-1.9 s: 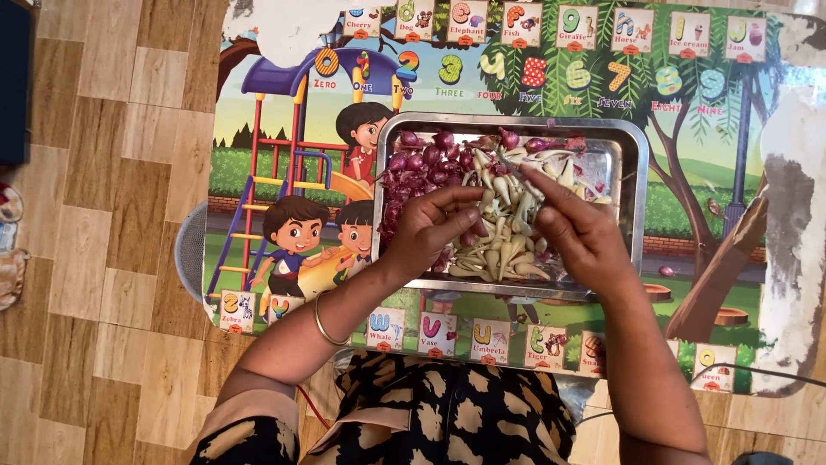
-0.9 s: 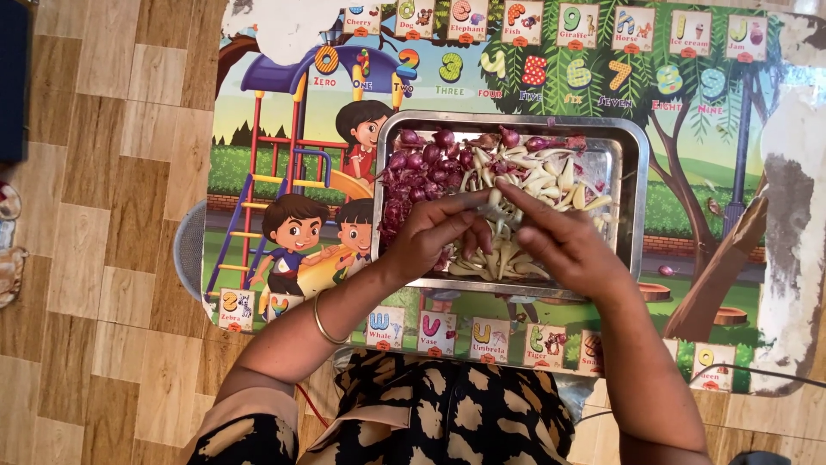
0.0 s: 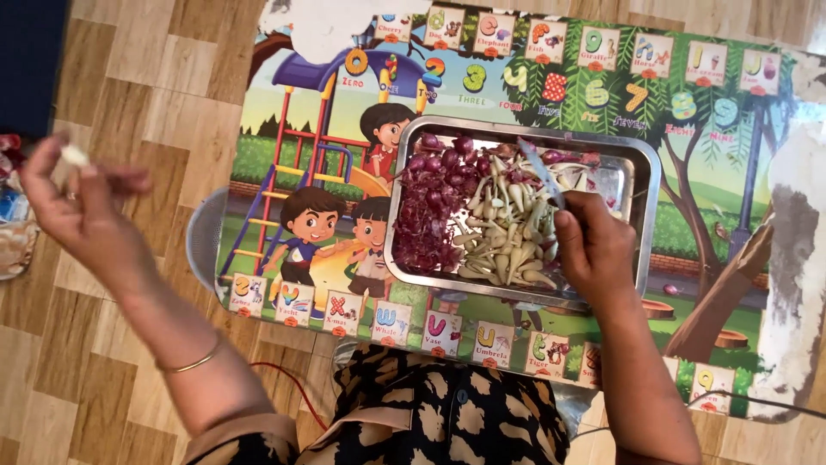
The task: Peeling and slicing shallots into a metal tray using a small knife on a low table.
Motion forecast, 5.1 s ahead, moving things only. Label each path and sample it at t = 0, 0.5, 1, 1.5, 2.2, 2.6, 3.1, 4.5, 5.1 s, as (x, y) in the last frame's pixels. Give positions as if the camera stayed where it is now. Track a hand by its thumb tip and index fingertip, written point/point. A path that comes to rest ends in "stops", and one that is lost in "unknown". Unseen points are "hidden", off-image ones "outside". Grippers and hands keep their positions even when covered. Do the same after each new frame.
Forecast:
small knife: (552, 189) (555, 184) (596, 175) (593, 170) (509, 221) (509, 220) (514, 206) (517, 216) (518, 217)
pale garlic clove: hidden hidden hidden hidden (499, 191) (502, 197) (503, 214) (496, 206) (503, 202)
left hand: (85, 159)/(61, 132) (213, 219)/(209, 214) (444, 221)/(464, 212) (506, 249)/(511, 253) (489, 218)/(494, 178) (487, 221)/(495, 186) (491, 219)/(498, 190) (493, 221)/(490, 200) (488, 216)/(502, 193)
right hand: (561, 210)/(562, 202) (565, 207)/(559, 197) (609, 190)/(600, 180) (606, 195)/(592, 179) (518, 239)/(515, 178) (524, 241)/(513, 185) (533, 227)/(509, 192) (533, 233)/(510, 196) (537, 233)/(516, 197)

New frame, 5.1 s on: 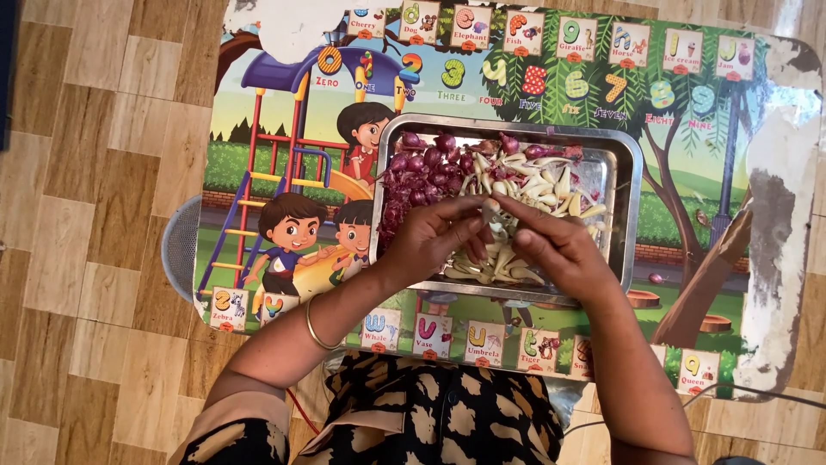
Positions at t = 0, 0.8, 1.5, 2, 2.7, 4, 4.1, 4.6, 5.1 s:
left hand: (476, 221)/(489, 197) (472, 225)/(491, 197) (476, 215)/(491, 199) (475, 221)/(487, 199) (475, 224)/(498, 196) (474, 219)/(499, 208) (474, 220)/(495, 208) (467, 215)/(473, 188) (474, 220)/(479, 189)
right hand: (525, 237)/(503, 201) (514, 242)/(498, 189) (517, 237)/(503, 185) (514, 236)/(503, 185) (528, 236)/(505, 195) (519, 244)/(503, 200) (520, 241)/(502, 199) (520, 240)/(495, 208) (507, 242)/(510, 181)

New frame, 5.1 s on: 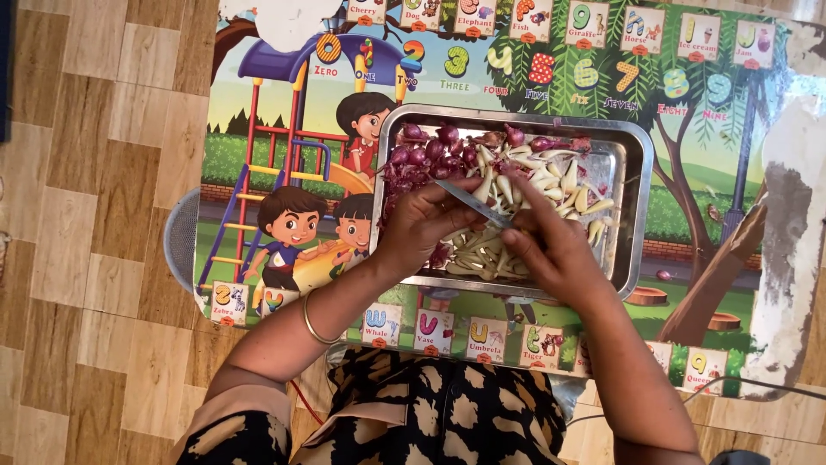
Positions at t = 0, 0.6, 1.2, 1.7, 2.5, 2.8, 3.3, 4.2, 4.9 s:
small knife: (494, 217) (522, 215) (506, 213) (497, 218) (509, 214) (509, 215) (515, 210) (516, 202) (506, 204)
pale garlic clove: (481, 195) (490, 208) (485, 211) (481, 215) (488, 212) (485, 214) (481, 211) (483, 204) (487, 204)
left hand: (474, 213)/(479, 182) (483, 223)/(491, 194) (487, 226)/(488, 202) (485, 225)/(484, 202) (485, 223)/(489, 201) (489, 228)/(487, 203) (491, 226)/(483, 205) (487, 217)/(483, 196) (483, 218)/(491, 198)
right hand: (508, 236)/(512, 174) (539, 227)/(526, 172) (526, 229)/(506, 192) (515, 234)/(504, 190) (527, 230)/(506, 194) (524, 232)/(507, 193) (529, 226)/(521, 171) (529, 218)/(532, 158) (522, 223)/(510, 176)

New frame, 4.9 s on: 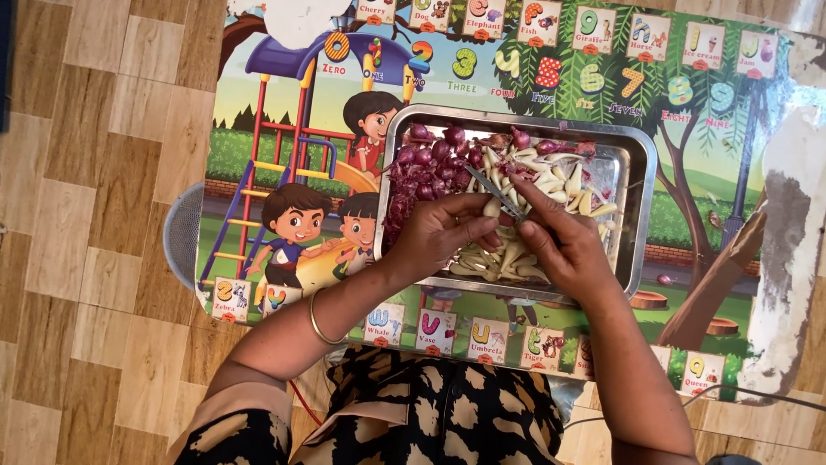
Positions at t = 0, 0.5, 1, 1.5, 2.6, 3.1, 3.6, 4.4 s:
small knife: (511, 208) (507, 207) (510, 212) (510, 211) (575, 177) (608, 165) (608, 154) (628, 152)
left hand: (488, 222)/(496, 202) (479, 216)/(487, 201) (479, 212)/(487, 201) (474, 212)/(482, 207) (150, 169)/(139, 179) (503, 282)/(519, 263) (469, 223)/(474, 219) (502, 198)/(501, 191)
right hand: (526, 227)/(515, 180) (521, 228)/(516, 178) (514, 226)/(519, 167) (514, 227)/(524, 165) (577, 195)/(591, 154) (611, 193)/(622, 147) (614, 182)/(613, 142) (632, 177)/(624, 144)

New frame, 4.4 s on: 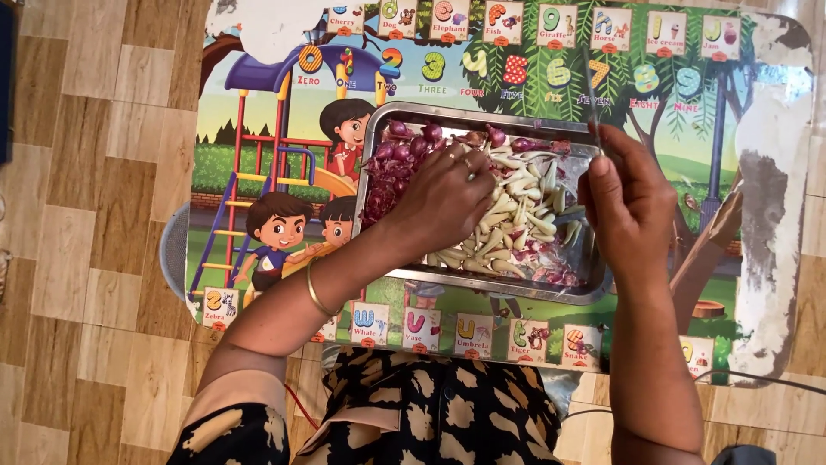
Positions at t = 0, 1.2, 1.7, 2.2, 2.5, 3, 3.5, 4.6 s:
small knife: (596, 137) (612, 130) (570, 156) (576, 133) (594, 126) (540, 185) (517, 200) (495, 211)
long pale garlic clove: hidden hidden hidden hidden hidden (511, 155) (496, 181) (472, 199)
left hand: (486, 194)/(484, 187) (465, 214)/(474, 190) (488, 203)/(495, 210) (495, 164)/(506, 145) (495, 155)/(502, 141) (507, 156)/(517, 147) (492, 207)/(495, 170) (471, 217)/(479, 194)
right hand: (603, 161)/(593, 129) (613, 147)/(612, 122) (585, 162)/(583, 128) (578, 157)/(579, 120) (591, 149)/(595, 109) (552, 201)/(536, 149) (524, 220)/(517, 166) (510, 221)/(503, 166)

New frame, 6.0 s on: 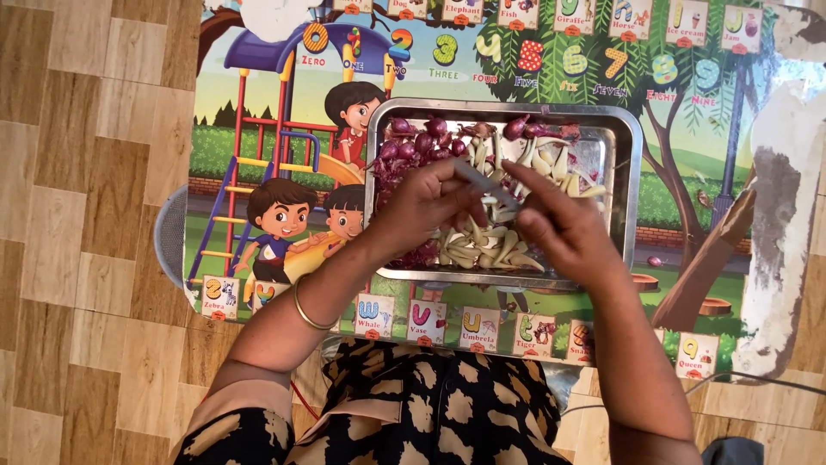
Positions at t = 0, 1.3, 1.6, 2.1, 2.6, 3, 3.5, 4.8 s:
small knife: (505, 198) (496, 205) (498, 207) (499, 208) (506, 210) (505, 210) (489, 225) (491, 213)
left hand: (479, 190)/(487, 188) (477, 212)/(493, 173) (473, 210)/(490, 177) (476, 210)/(493, 196) (475, 223)/(478, 219) (472, 226)/(476, 222) (474, 224)/(479, 214) (467, 218)/(474, 214)
right hand: (522, 214)/(509, 165) (511, 222)/(512, 151) (516, 224)/(513, 151) (516, 224)/(518, 150) (521, 225)/(510, 166) (524, 224)/(509, 169) (506, 237)/(507, 163) (509, 234)/(498, 179)

